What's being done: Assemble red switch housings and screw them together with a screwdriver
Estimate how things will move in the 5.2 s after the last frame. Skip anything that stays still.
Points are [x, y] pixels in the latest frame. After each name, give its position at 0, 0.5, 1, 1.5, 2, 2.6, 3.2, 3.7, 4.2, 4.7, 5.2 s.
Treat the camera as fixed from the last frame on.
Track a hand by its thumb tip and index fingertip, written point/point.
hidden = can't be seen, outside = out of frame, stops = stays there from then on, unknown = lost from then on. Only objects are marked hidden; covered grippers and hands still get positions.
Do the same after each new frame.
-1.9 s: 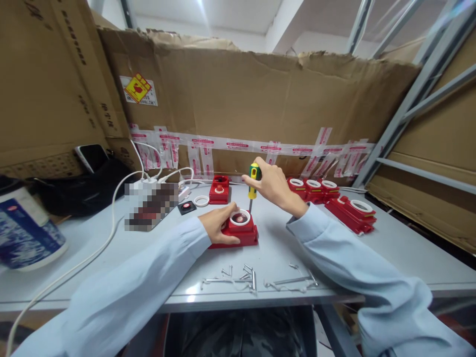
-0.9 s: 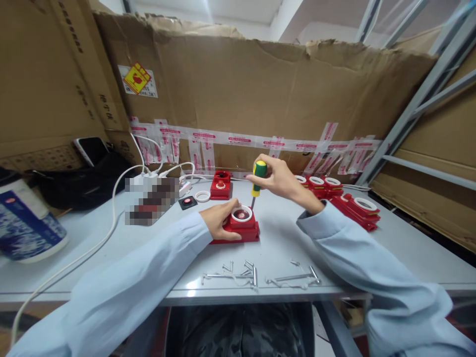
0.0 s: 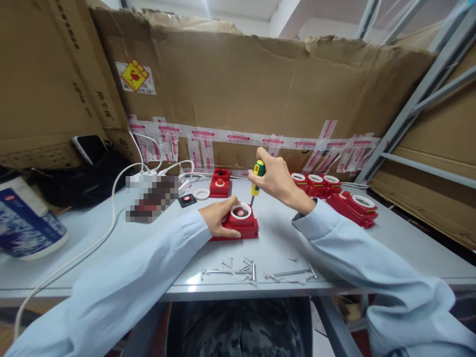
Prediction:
green and yellow screwdriver: [257, 179] [263, 213] [256, 220] [265, 213] [289, 194] [283, 196] [261, 192] [261, 193] [264, 192] [258, 192] [263, 191]
small silver screw: [226, 264] [226, 264] [226, 264] [236, 252] [253, 224] [254, 226] hidden hidden hidden hidden hidden
right hand: [251, 173]/[256, 167] [259, 199]/[267, 196] [250, 209]/[257, 205] [260, 200]/[270, 196] [286, 178]/[295, 178] [280, 184]/[288, 182] [257, 190]/[255, 180] [255, 184]/[254, 178] [254, 184]/[258, 176] [250, 191]/[250, 177] [253, 191]/[254, 168]

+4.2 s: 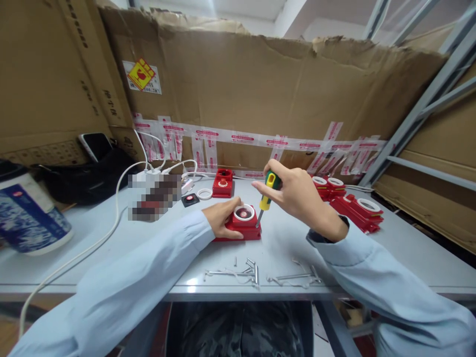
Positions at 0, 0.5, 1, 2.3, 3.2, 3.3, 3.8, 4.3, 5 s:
green and yellow screwdriver: [269, 193] [263, 193] [267, 193] [267, 194] [263, 193] [266, 193] [261, 194] [267, 195] [263, 184]
right hand: [259, 185]/[263, 176] [254, 192]/[255, 178] [257, 192]/[259, 169] [261, 193]/[261, 173] [256, 197]/[257, 169] [257, 197]/[258, 170] [255, 201]/[263, 179] [269, 201]/[258, 178] [255, 177]/[264, 171]

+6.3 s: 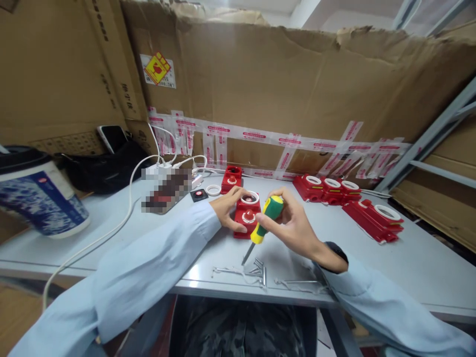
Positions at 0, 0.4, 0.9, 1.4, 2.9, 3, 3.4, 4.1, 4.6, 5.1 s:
green and yellow screwdriver: [265, 223] [266, 224] [298, 195] [297, 192] [274, 193] [277, 193] [273, 192] stops
small silver screw: [246, 255] [252, 243] [259, 228] [264, 226] hidden hidden hidden hidden hidden hidden
left hand: [245, 232]/[253, 195] [244, 235]/[252, 191] [245, 234]/[250, 190] [246, 235]/[252, 193] [247, 236]/[254, 193] [247, 237]/[254, 193] [247, 236]/[253, 193] [277, 201]/[263, 189] [276, 201]/[265, 192] [275, 201]/[267, 197]
right hand: [258, 219]/[269, 205] [257, 224]/[268, 207] [292, 188]/[311, 177] [290, 186]/[307, 175] [269, 185]/[268, 175] [268, 184]/[272, 176] [270, 185]/[265, 173] [266, 175]/[274, 173] [266, 180]/[263, 177] [266, 183]/[265, 173]

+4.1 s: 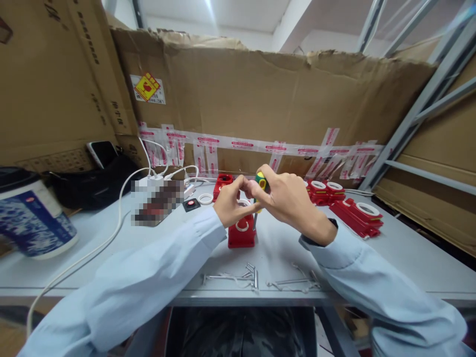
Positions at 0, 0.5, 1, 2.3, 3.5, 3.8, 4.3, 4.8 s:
left hand: [264, 205]/[250, 194] [263, 204]/[253, 197] [262, 204]/[255, 202] [265, 206]/[252, 200] [262, 211]/[255, 208] [261, 212]/[259, 209] [247, 240]/[253, 201] [252, 239]/[249, 201]
right hand: [251, 181]/[260, 178] [251, 186]/[250, 182] [252, 188]/[251, 179] [251, 191]/[255, 183] [252, 194]/[248, 183] [253, 198]/[254, 188] [246, 183]/[265, 183] [251, 202]/[245, 187]

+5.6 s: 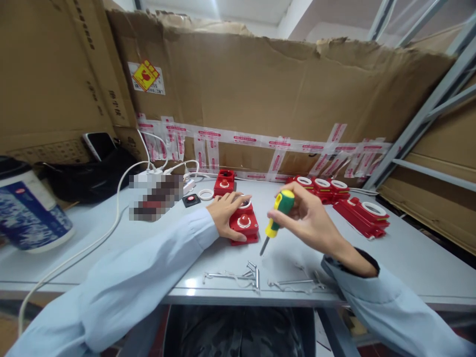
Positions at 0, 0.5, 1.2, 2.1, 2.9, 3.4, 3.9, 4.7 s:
green and yellow screwdriver: [277, 217] [271, 224] [269, 194] [262, 196] [262, 198] [247, 195] stops
small silver screw: [251, 264] [251, 264] [242, 231] [240, 231] [241, 233] hidden hidden hidden
left hand: [246, 240]/[251, 196] [244, 240]/[250, 196] [247, 253]/[254, 200] [248, 252]/[254, 200] [248, 252]/[254, 200] [255, 212]/[248, 196] stops
right hand: [270, 212]/[280, 197] [263, 226]/[271, 209] [261, 191]/[274, 178] [253, 196]/[265, 180] [250, 206]/[259, 185] [244, 191]/[240, 175] [240, 191]/[243, 182] [248, 190]/[237, 174]

